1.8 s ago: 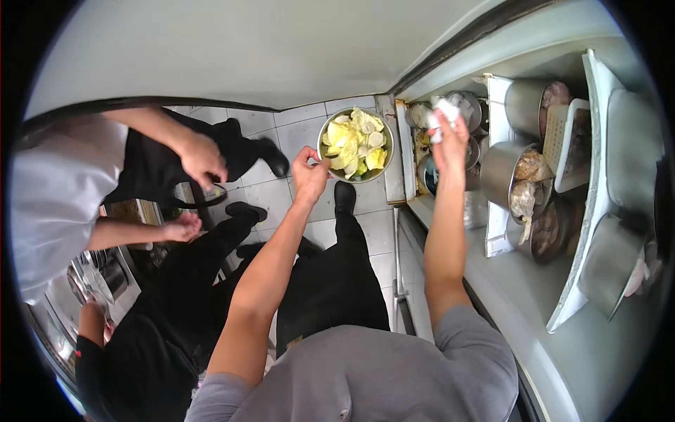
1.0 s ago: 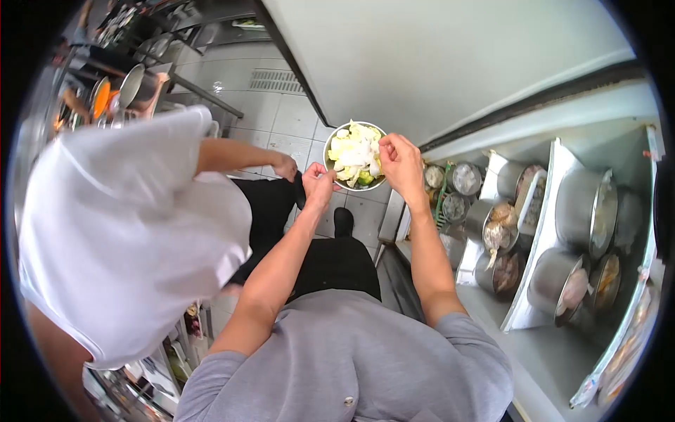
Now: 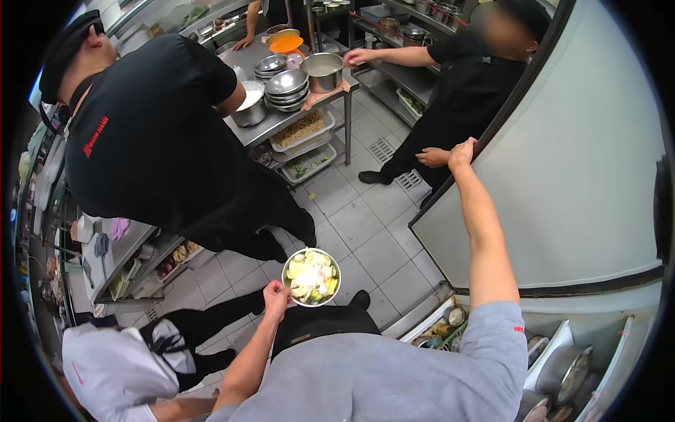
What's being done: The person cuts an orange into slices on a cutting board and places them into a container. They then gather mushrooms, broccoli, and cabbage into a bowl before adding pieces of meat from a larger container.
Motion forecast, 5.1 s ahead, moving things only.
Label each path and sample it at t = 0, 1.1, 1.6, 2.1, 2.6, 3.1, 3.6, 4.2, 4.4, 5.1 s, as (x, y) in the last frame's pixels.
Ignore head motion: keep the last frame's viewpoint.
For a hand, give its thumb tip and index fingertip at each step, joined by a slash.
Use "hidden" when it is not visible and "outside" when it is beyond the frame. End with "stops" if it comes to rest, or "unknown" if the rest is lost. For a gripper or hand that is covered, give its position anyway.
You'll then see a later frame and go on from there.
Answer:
steel bowl of cabbage and broccoli: (311, 276) (276, 309) (249, 340) (250, 343) (258, 361) (249, 378) (240, 381) (251, 378) (256, 372) (261, 375)
tall gray refrigerator door: (564, 169) (537, 384) (520, 382) (483, 320) stops
dark lower refrigerator door with white lining: hidden hidden hidden hidden outside outside outside (132, 407) (133, 400) hidden
left hand: (289, 290)/(284, 290) (254, 308)/(248, 304) (230, 339)/(224, 337) (231, 338)/(225, 334) (239, 345)/(240, 343) (234, 356)/(234, 353) (228, 357)/(230, 356) (251, 355)/(252, 351) (259, 352)/(262, 350) (257, 353)/(258, 351)
right hand: (452, 162)/(459, 151) (416, 380)/(434, 378) (381, 376)/(393, 375) (317, 405)/(321, 404) outside outside outside (138, 370)/(121, 379) (139, 344)/(121, 346) (207, 405)/(210, 410)

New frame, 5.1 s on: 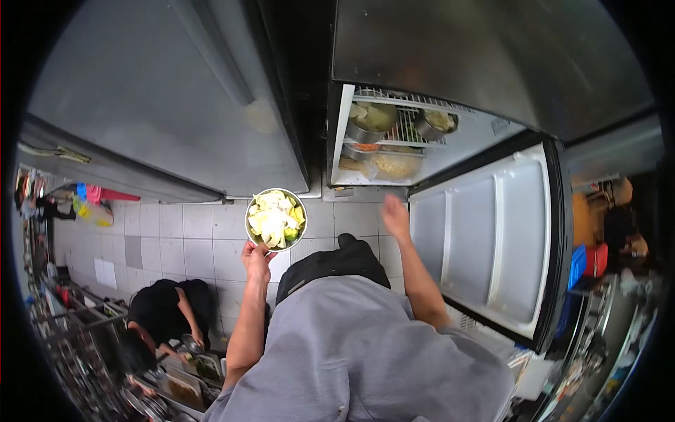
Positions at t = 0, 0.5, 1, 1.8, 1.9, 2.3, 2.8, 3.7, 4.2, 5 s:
steel bowl of cabbage and broccoli: (275, 219) (275, 226) (275, 228) (275, 224) (275, 224) (275, 222) (277, 222) (370, 267) (411, 317) (402, 337)
dark lower refrigerator door with white lining: (490, 243) (490, 243) (490, 243) (490, 243) (490, 243) (490, 243) (490, 243) (490, 243) (490, 243) (489, 267)
handful of pale food slices: hidden hidden hidden hidden hidden hidden hidden (393, 281) (417, 319) (405, 338)
left hand: (263, 244)/(258, 245) (273, 255)/(268, 259) (274, 256)/(269, 260) (272, 255)/(266, 258) (272, 254)/(266, 258) (270, 252)/(263, 255) (262, 248)/(256, 249) (342, 257)/(338, 249) (392, 301)/(391, 292) (545, 345)/(553, 339)
right hand: (383, 207)/(386, 199) (347, 117)/(348, 102) (350, 117)/(349, 104) (354, 111)/(355, 98) (347, 116)/(348, 102) (344, 123)/(346, 111) (343, 136)/(347, 124) (382, 286)/(405, 275) (415, 343)/(418, 337) (384, 355)/(384, 360)

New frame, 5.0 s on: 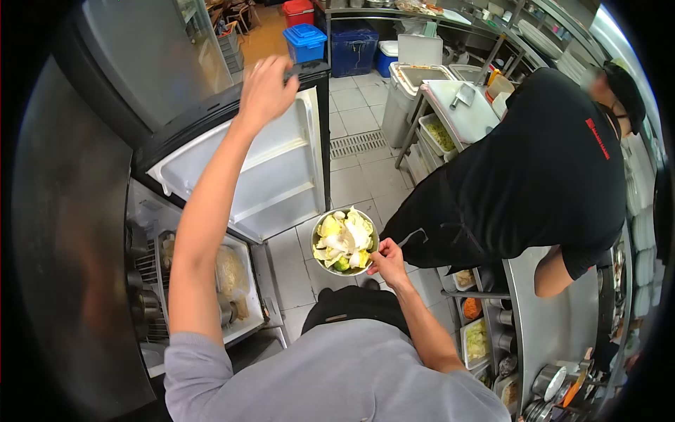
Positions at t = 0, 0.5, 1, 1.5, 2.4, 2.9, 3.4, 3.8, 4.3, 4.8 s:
steel bowl of cabbage and broccoli: (345, 241) (363, 267) (403, 241) (357, 174) (349, 69) (342, 51) (334, 32) (339, 17) (334, 10) (337, 6)
dark lower refrigerator door with white lining: (253, 164) (260, 180) (229, 240) (178, 270) (178, 270) hidden hidden hidden hidden hidden
handful of pale food slices: (346, 236) (366, 262) hidden hidden hidden hidden hidden hidden hidden hidden
empty shallow steel bowl: hidden hidden hidden hidden hidden (362, 7) (362, 7) (362, 7) outside outside
left hand: (293, 77)/(287, 67) (327, 90)/(299, 88) (279, 318)/(262, 309) (210, 313)/(190, 329) (333, 74)/(332, 76) (330, 53)/(329, 54) (324, 34)/(322, 34) (329, 17)/(329, 17) (328, 8)/(328, 9) (329, 6)/(329, 6)
right hand: (371, 253)/(378, 250) (388, 275)/(394, 271) (427, 243)/(429, 240) (383, 175)/(386, 172) (370, 67)/(373, 65) (350, 32)/(349, 30) (380, 27)/(381, 27) (373, 15)/(375, 13) (369, 3)/(368, 2) (371, 5)/(372, 4)

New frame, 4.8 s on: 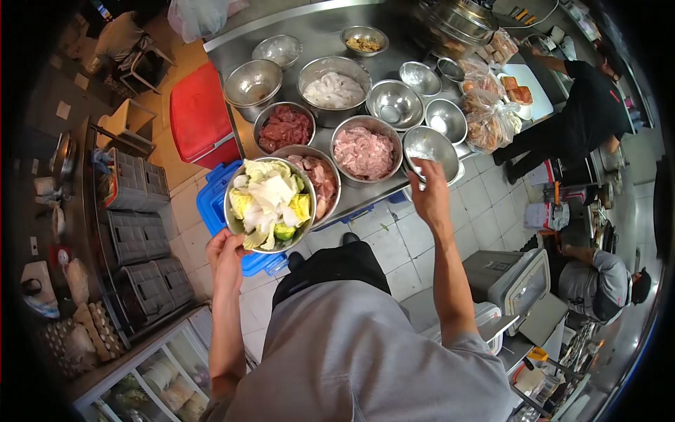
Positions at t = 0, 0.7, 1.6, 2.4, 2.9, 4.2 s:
steel bowl of cabbage and broccoli: (270, 205) (279, 191) (302, 178) (287, 175) (286, 178) (302, 176)
pink raw meat slice: hidden (361, 159) (328, 165) (286, 177) (285, 180) (297, 182)
pink raw meat slice: hidden hidden hidden (360, 139) (366, 145) (303, 151)
left hand: (239, 233)/(239, 240) (249, 216)/(249, 225) (273, 200)/(272, 210) (259, 201)/(262, 205) (258, 204)/(261, 212) (272, 200)/(270, 208)
right hand: (412, 174)/(414, 161) (364, 164)/(360, 158) (333, 168)/(334, 161) (359, 144)/(358, 133) (372, 149)/(368, 141) (307, 133)/(301, 124)

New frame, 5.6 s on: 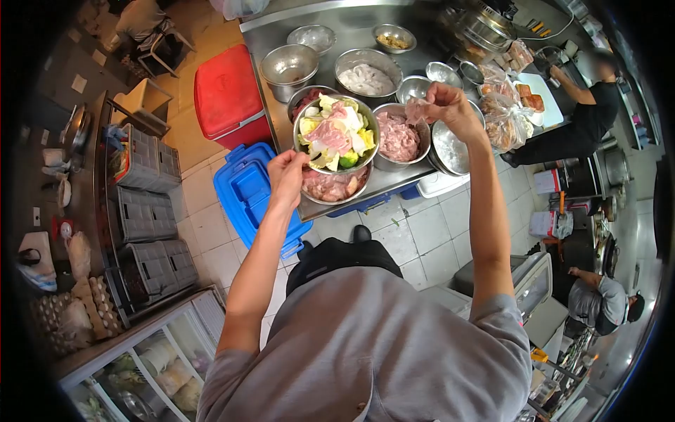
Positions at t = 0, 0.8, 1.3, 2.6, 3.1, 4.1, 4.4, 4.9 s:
steel bowl of cabbage and broccoli: (336, 134) (358, 122) (404, 128) outside outside outside outside outside
pink raw meat slice: (418, 110) (395, 91) (434, 132) hidden hidden hidden hidden hidden
left hand: (306, 154)/(308, 159) (326, 139)/(326, 148) (376, 141)/(375, 147) (368, 400)/(366, 400) outside outside outside outside
right hand: (422, 108)/(432, 105) (392, 88)/(390, 96) (436, 135)/(443, 124) outside outside outside outside outside

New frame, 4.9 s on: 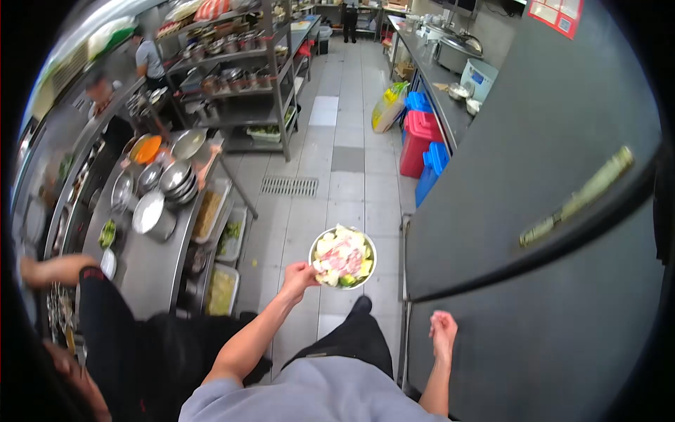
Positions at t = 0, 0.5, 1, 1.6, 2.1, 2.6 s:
steel bowl of cabbage and broccoli: (342, 257) (314, 173) (333, 80) (337, 50) (326, 30) (314, 23)
left hand: (316, 268)/(314, 272) (301, 185)/(301, 186) (323, 86)/(323, 86) (331, 51)/(332, 52) (321, 32)/(322, 32) (312, 24)/(312, 24)
right hand: (432, 318)/(435, 315) (406, 133)/(407, 130) (410, 165)/(410, 167) (389, 77)/(390, 80) (375, 66)/(376, 68) (362, 51)/(362, 52)

